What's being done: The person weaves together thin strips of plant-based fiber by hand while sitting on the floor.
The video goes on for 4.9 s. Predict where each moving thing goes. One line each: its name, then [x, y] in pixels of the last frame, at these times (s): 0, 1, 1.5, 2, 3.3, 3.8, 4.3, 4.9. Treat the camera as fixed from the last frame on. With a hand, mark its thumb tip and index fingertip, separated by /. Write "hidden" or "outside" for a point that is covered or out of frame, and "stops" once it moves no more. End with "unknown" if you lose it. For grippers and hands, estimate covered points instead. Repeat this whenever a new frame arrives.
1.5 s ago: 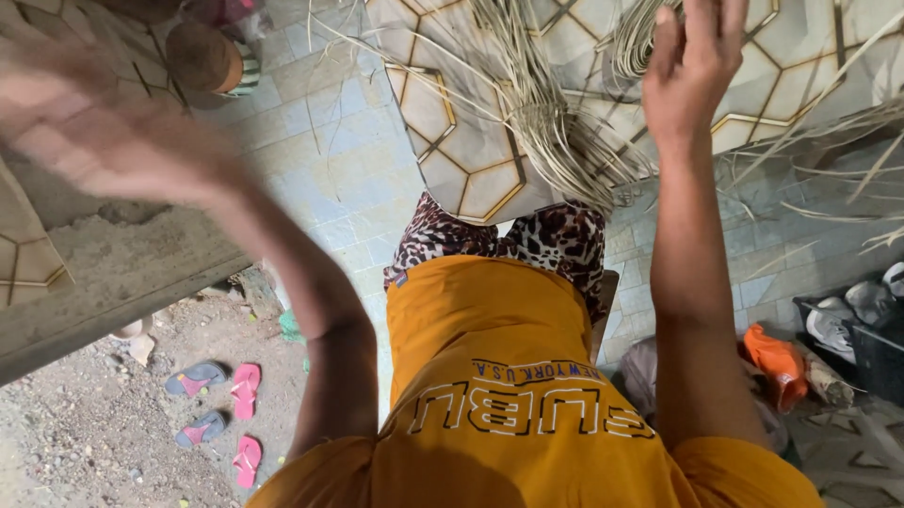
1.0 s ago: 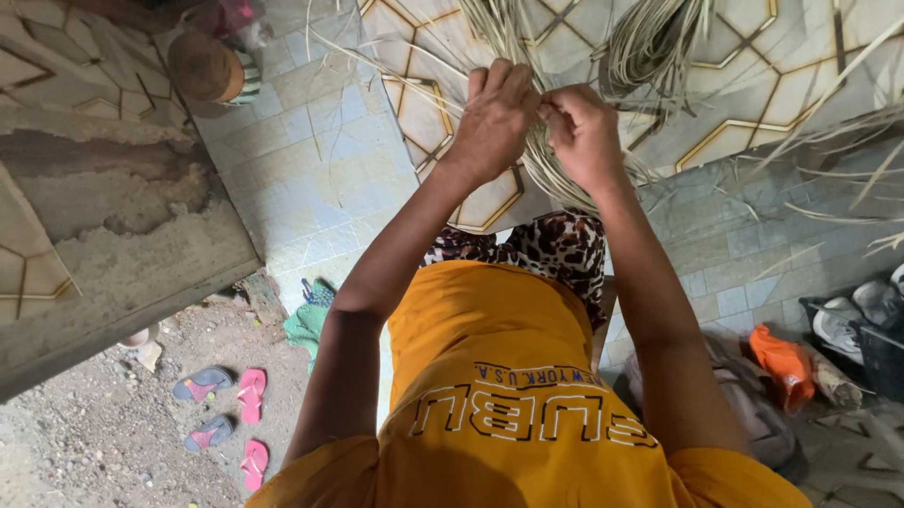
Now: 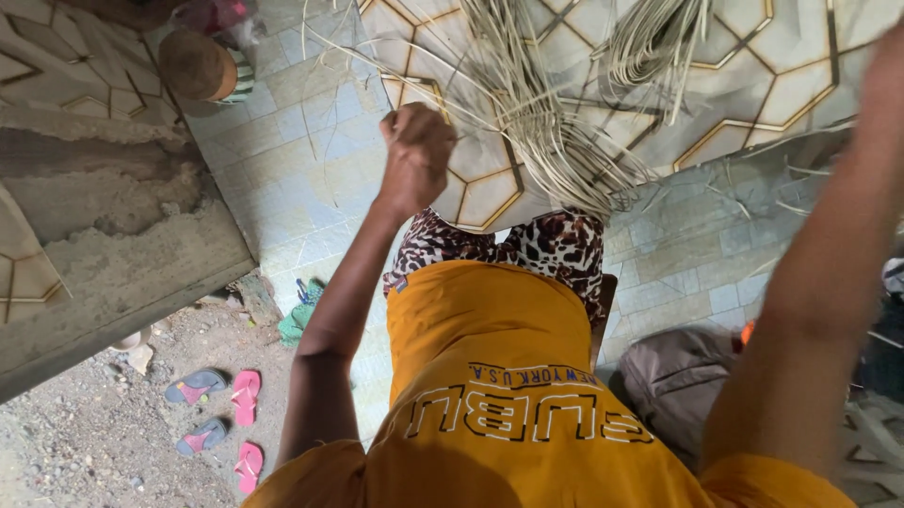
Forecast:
long bundle of pale fiber strips: [534, 120] [534, 120] [534, 120] [534, 120] [534, 120] [534, 120] [521, 115] [502, 91]
single thin fiber strip: hidden [584, 106] [537, 121] [469, 118] [532, 110] [576, 94] [590, 82] hidden
left hand: [446, 138]/[450, 151] [510, 128]/[534, 128] [488, 111]/[513, 111] [238, 99]/[258, 88] [486, 121]/[481, 138] [489, 121]/[487, 138] [489, 124]/[494, 131] [479, 100]/[490, 111]

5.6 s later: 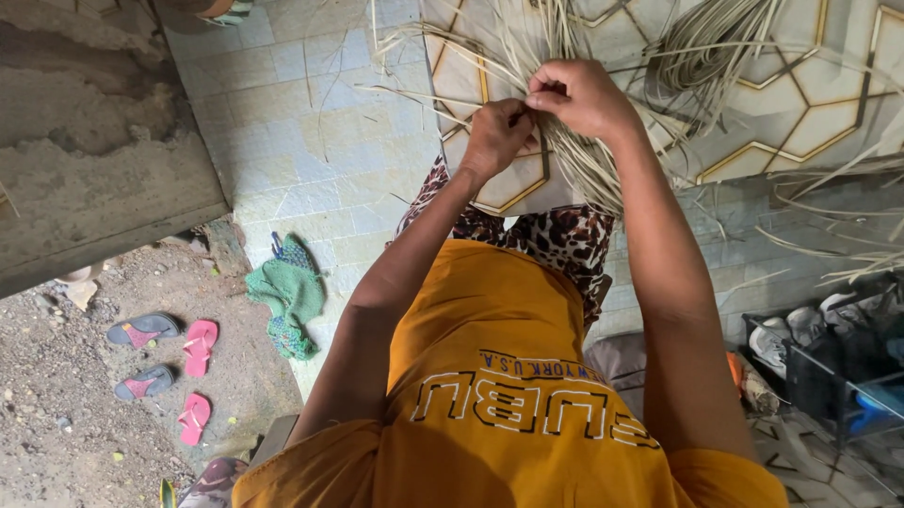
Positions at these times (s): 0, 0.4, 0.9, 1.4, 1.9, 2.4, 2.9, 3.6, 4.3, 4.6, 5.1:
long bundle of pale fiber strips: [544, 99] [549, 107] [550, 106] [562, 108] [564, 95] [562, 88] [558, 89] [562, 102] [571, 107] [564, 98] [562, 102]
left hand: [530, 118]/[535, 126] [532, 115]/[539, 119] [530, 115]/[538, 121] [540, 120]/[542, 128] [542, 117]/[545, 114] [540, 121]/[544, 121] [540, 120]/[539, 129] [543, 124]/[548, 130] [556, 122]/[553, 125] [551, 121]/[556, 132] [548, 121]/[545, 124]
right hand: [530, 102]/[532, 102] [552, 130]/[559, 128] [554, 132]/[559, 128] [554, 130]/[566, 138] [557, 129]/[558, 125] [548, 111]/[548, 119] [559, 110]/[549, 103] [558, 137]/[567, 133] [571, 142]/[571, 135] [568, 117]/[570, 127] [571, 112]/[564, 109]

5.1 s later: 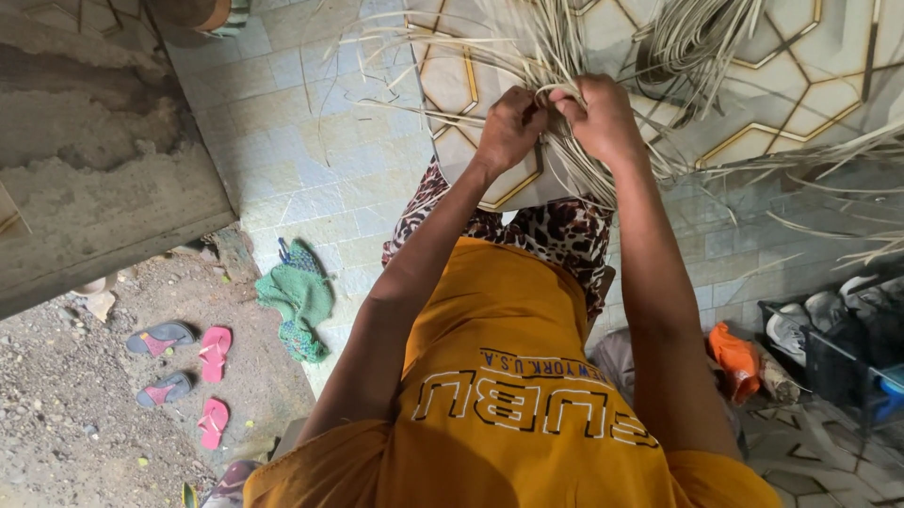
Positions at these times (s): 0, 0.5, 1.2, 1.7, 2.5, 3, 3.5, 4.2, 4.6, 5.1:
long bundle of pale fiber strips: [554, 93] [555, 97] [567, 110] [564, 105] [556, 101] [559, 102] [563, 112] [576, 111] [571, 113] [579, 107]
left hand: [539, 113]/[536, 117] [537, 114]/[540, 120] [548, 120]/[552, 122] [543, 108]/[544, 117] [543, 118]/[541, 126] [543, 120]/[541, 117] [547, 124]/[549, 138] [544, 120]/[547, 129] [514, 129]/[523, 128] [578, 125]/[564, 109]
right hand: [560, 103]/[553, 100] [552, 116]/[554, 105] [561, 134]/[567, 136] [562, 120]/[559, 125] [566, 105]/[567, 84] [558, 113]/[566, 113] [559, 141]/[564, 130] [557, 130]/[570, 142] [565, 130]/[572, 139] [565, 130]/[572, 132]

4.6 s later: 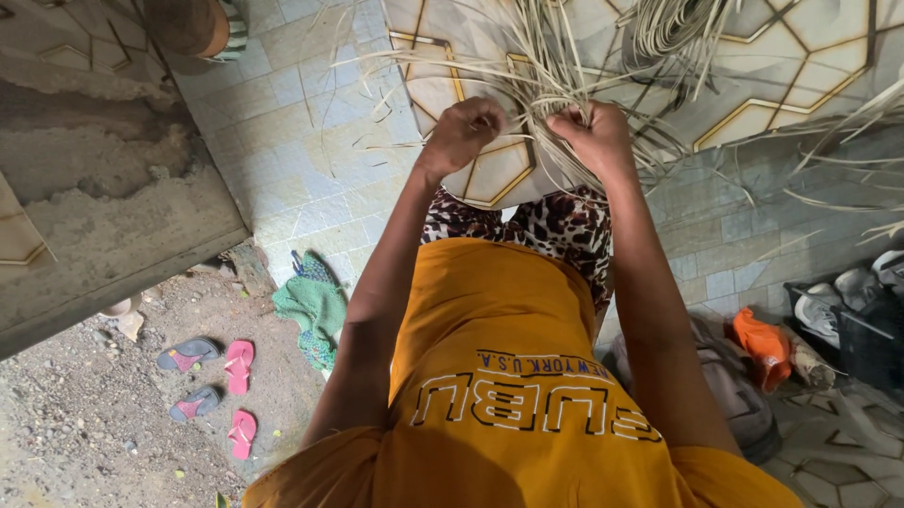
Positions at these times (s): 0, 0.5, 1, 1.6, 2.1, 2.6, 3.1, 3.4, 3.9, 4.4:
left hand: [497, 126]/[506, 124] [559, 116]/[546, 101] [526, 111]/[534, 120] [534, 111]/[538, 109] [541, 115]/[544, 113] [536, 121]/[544, 126] [534, 118]/[538, 128] [530, 118]/[532, 127] [535, 117]/[542, 121] [543, 102]/[540, 108]
right hand: [549, 122]/[557, 130] [549, 122]/[556, 124] [551, 121]/[559, 125] [550, 119]/[552, 95] [549, 123]/[557, 117] [548, 111]/[544, 78] [557, 111]/[552, 107] [547, 114]/[558, 116] [547, 132]/[553, 110] [596, 117]/[606, 82]

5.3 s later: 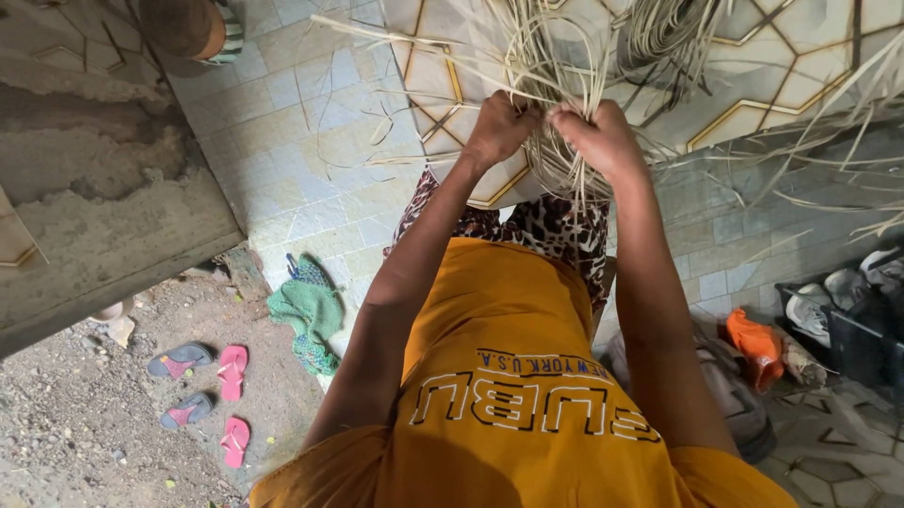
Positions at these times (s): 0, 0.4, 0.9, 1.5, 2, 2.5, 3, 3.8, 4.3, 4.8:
right hand: [553, 119]/[560, 141] [548, 104]/[548, 95] [545, 113]/[552, 108] [551, 142]/[553, 138] [560, 136]/[571, 161] [556, 113]/[556, 114] [554, 111]/[558, 104] [570, 135]/[580, 156] [564, 132]/[563, 154] [560, 131]/[565, 149]

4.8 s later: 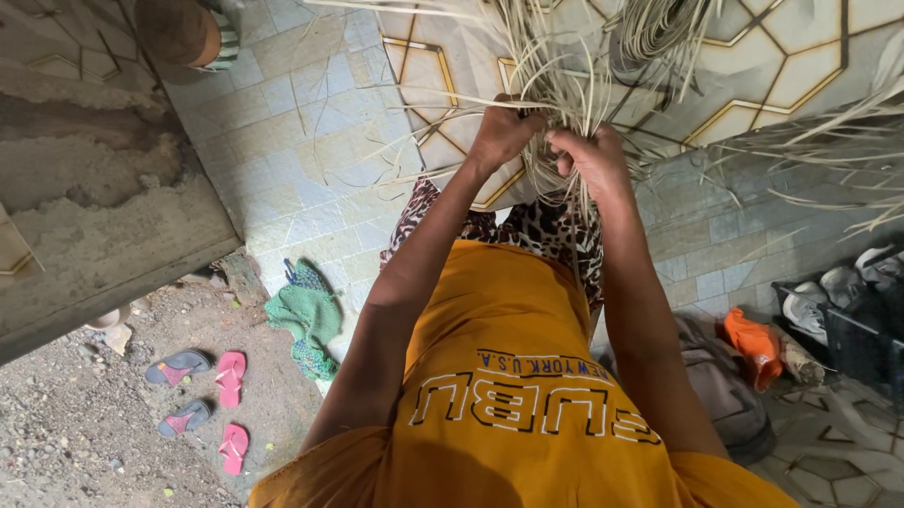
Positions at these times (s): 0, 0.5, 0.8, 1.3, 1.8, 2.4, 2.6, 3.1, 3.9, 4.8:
left hand: [537, 127]/[539, 133] [545, 124]/[534, 140] [541, 128]/[529, 143] [547, 127]/[538, 142] [548, 128]/[539, 139] [544, 130]/[540, 147] [552, 132]/[544, 146] [545, 116]/[543, 122] [551, 130]/[546, 138] [556, 121]/[549, 141]
right hand: [553, 133]/[558, 150] [552, 135]/[556, 163] [550, 134]/[555, 146] [562, 125]/[559, 126] [564, 112]/[563, 101] [556, 132]/[558, 130] [553, 148]/[557, 138] [568, 140]/[571, 147] [567, 130]/[571, 146] [552, 110]/[560, 137]

